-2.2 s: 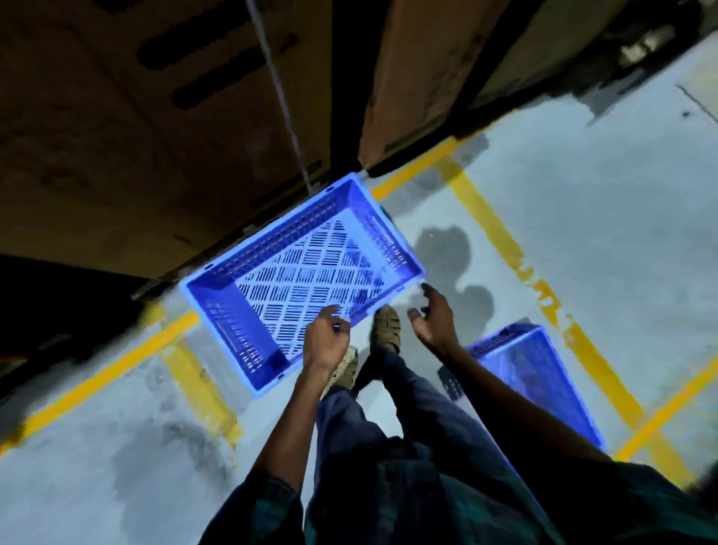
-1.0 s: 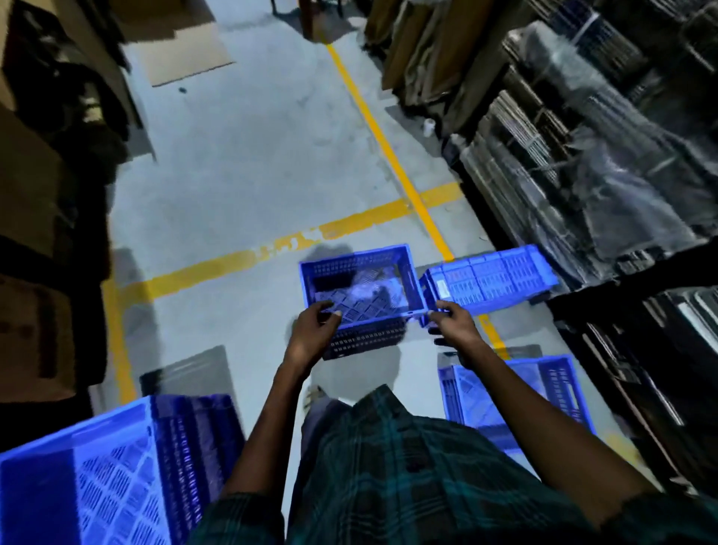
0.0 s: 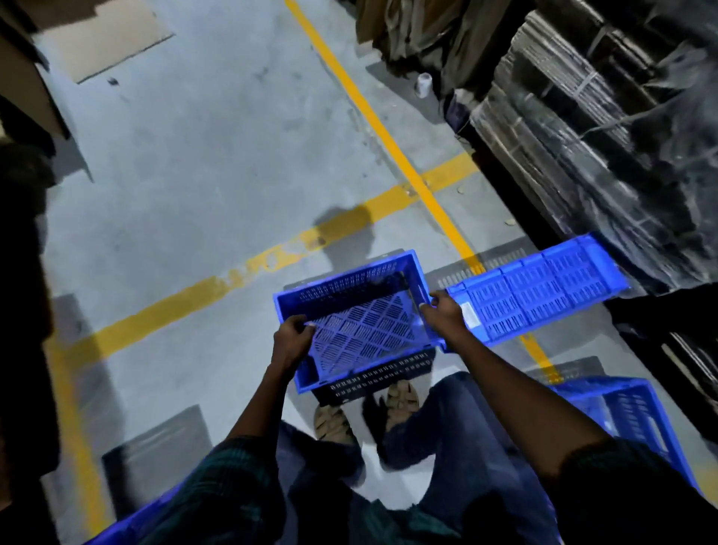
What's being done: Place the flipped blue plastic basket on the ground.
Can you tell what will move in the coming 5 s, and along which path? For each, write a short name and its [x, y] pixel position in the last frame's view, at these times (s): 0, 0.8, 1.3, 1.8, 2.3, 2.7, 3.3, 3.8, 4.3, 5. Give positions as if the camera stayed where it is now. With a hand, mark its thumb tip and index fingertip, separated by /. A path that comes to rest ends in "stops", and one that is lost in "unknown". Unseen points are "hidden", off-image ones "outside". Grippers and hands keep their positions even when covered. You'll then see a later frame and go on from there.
blue plastic basket: [357, 326] [358, 326] [344, 316] [312, 343] [211, 443] outside outside outside outside outside
left hand: [313, 326]/[306, 319] [300, 337]/[295, 343] [238, 332]/[237, 347] [67, 474]/[96, 487] outside outside outside outside outside outside
right hand: [424, 305]/[434, 294] [416, 298]/[423, 297] [416, 278]/[432, 280] [409, 307]/[430, 295] [254, 408]/[260, 374] outside outside outside outside outside

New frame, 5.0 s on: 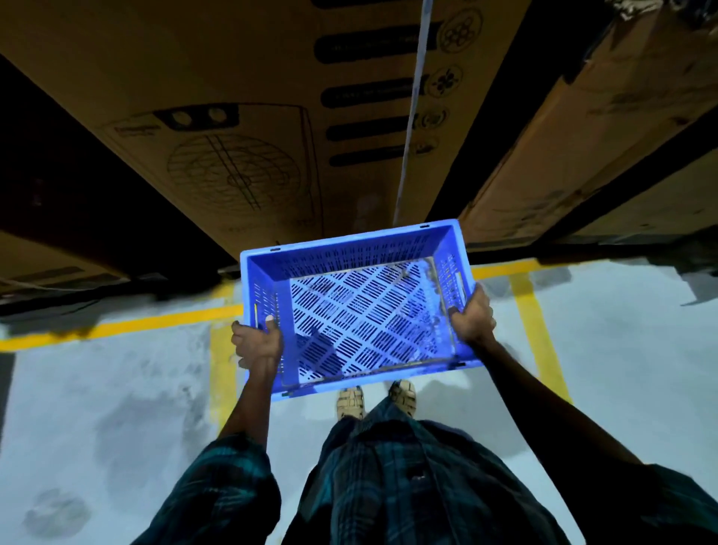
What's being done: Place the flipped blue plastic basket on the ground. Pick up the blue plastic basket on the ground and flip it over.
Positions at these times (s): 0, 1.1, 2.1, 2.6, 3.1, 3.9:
blue plastic basket: [359, 312] [386, 261] stops
left hand: [272, 321]/[241, 328] outside outside outside outside outside
right hand: [453, 308]/[479, 288] outside outside outside outside outside

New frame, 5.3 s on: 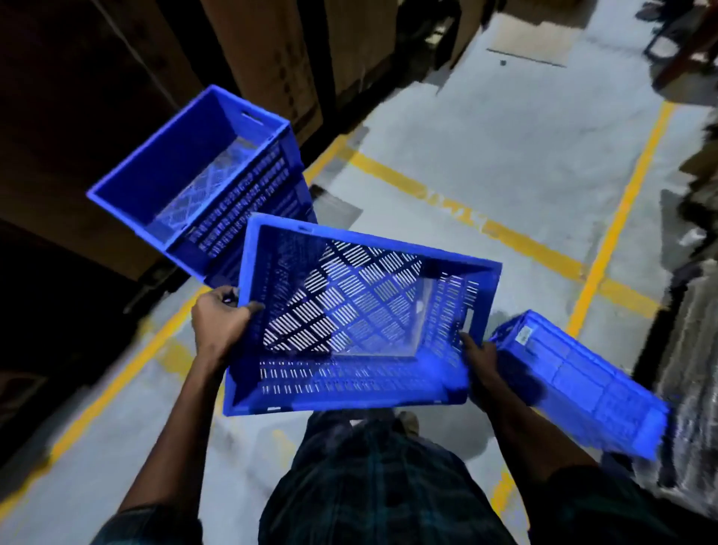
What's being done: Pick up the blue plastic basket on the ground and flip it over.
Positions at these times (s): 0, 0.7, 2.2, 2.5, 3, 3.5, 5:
blue plastic basket: [359, 318] [322, 328] [219, 156] [190, 119] [158, 90] [153, 98] [143, 104]
left hand: [257, 307]/[248, 307] [201, 367]/[201, 390] [90, 232]/[100, 243] [72, 192]/[79, 204] [57, 162]/[66, 176] [59, 171]/[64, 185] [48, 169]/[53, 188]
right hand: [461, 334]/[464, 342] [437, 277]/[450, 284] [319, 91]/[323, 79] [280, 61]/[283, 49] [229, 38]/[228, 28] [227, 48]/[230, 37] [229, 60]/[229, 48]

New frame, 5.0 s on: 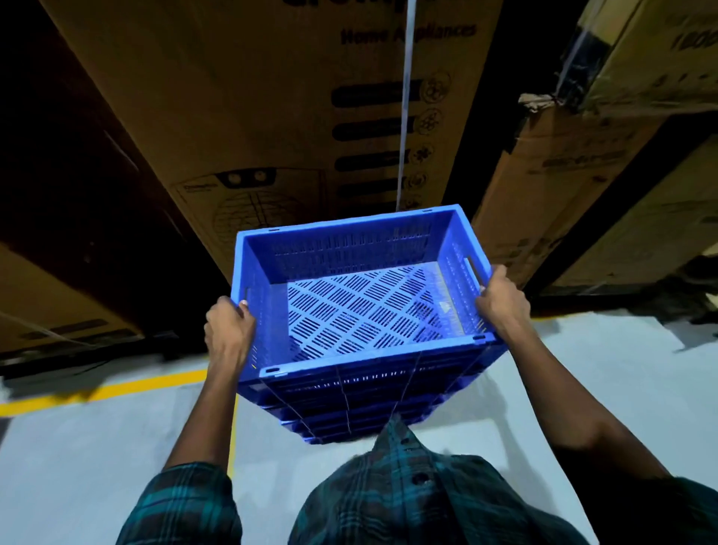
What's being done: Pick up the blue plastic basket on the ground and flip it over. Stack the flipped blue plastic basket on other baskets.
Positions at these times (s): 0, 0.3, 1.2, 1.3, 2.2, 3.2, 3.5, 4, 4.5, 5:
blue plastic basket: [365, 307] [361, 304] [354, 372] stops
left hand: [243, 304]/[234, 316] [250, 310]/[233, 312] [349, 385]/[350, 342] [376, 406]/[378, 361] outside outside outside outside outside outside
right hand: [484, 294]/[494, 282] [479, 301]/[493, 279] [429, 382]/[446, 349] [441, 422]/[460, 388] outside outside outside outside outside outside

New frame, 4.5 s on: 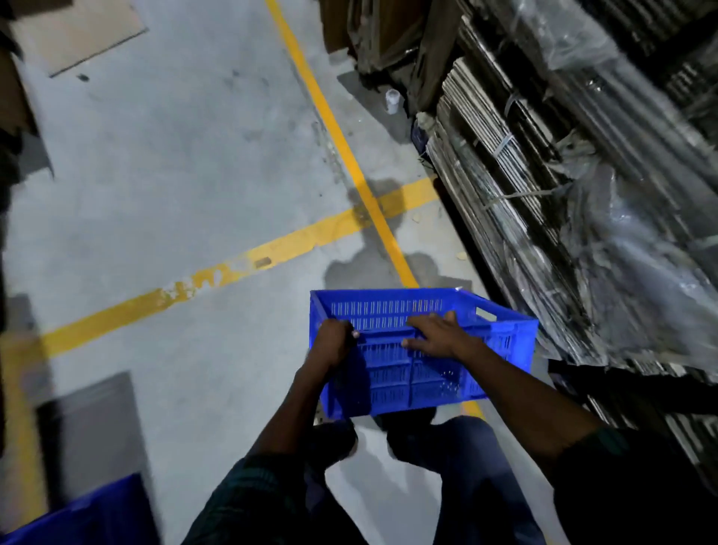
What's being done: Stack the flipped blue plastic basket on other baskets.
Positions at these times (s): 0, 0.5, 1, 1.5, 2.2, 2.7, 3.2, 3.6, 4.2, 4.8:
blue plastic basket: [417, 351] [320, 373] [275, 420] [206, 542] outside outside outside hidden hidden hidden
left hand: [355, 329]/[345, 336] [208, 319]/[211, 328] [117, 402]/[105, 425] outside/[105, 537] unknown
right hand: [406, 338]/[411, 328] [336, 382]/[352, 366] [283, 449]/[290, 426] outside outside outside outside outside unknown

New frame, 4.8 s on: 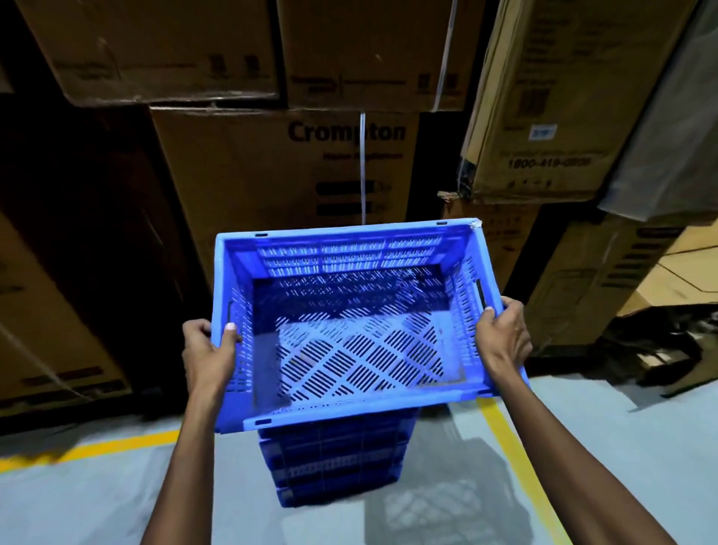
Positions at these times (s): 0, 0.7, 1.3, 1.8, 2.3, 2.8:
blue plastic basket: [357, 328] [354, 270] [337, 268] [329, 268] stops
left hand: [227, 326]/[213, 333] [243, 254]/[244, 271] [231, 254]/[216, 261] [227, 250]/[206, 251] [285, 242]/[275, 230] [329, 285]/[324, 250]
right hand: [493, 310]/[501, 303] [447, 236]/[452, 236] [430, 239]/[438, 236] [423, 240]/[435, 234] [389, 238]/[403, 230] [345, 259]/[360, 252]

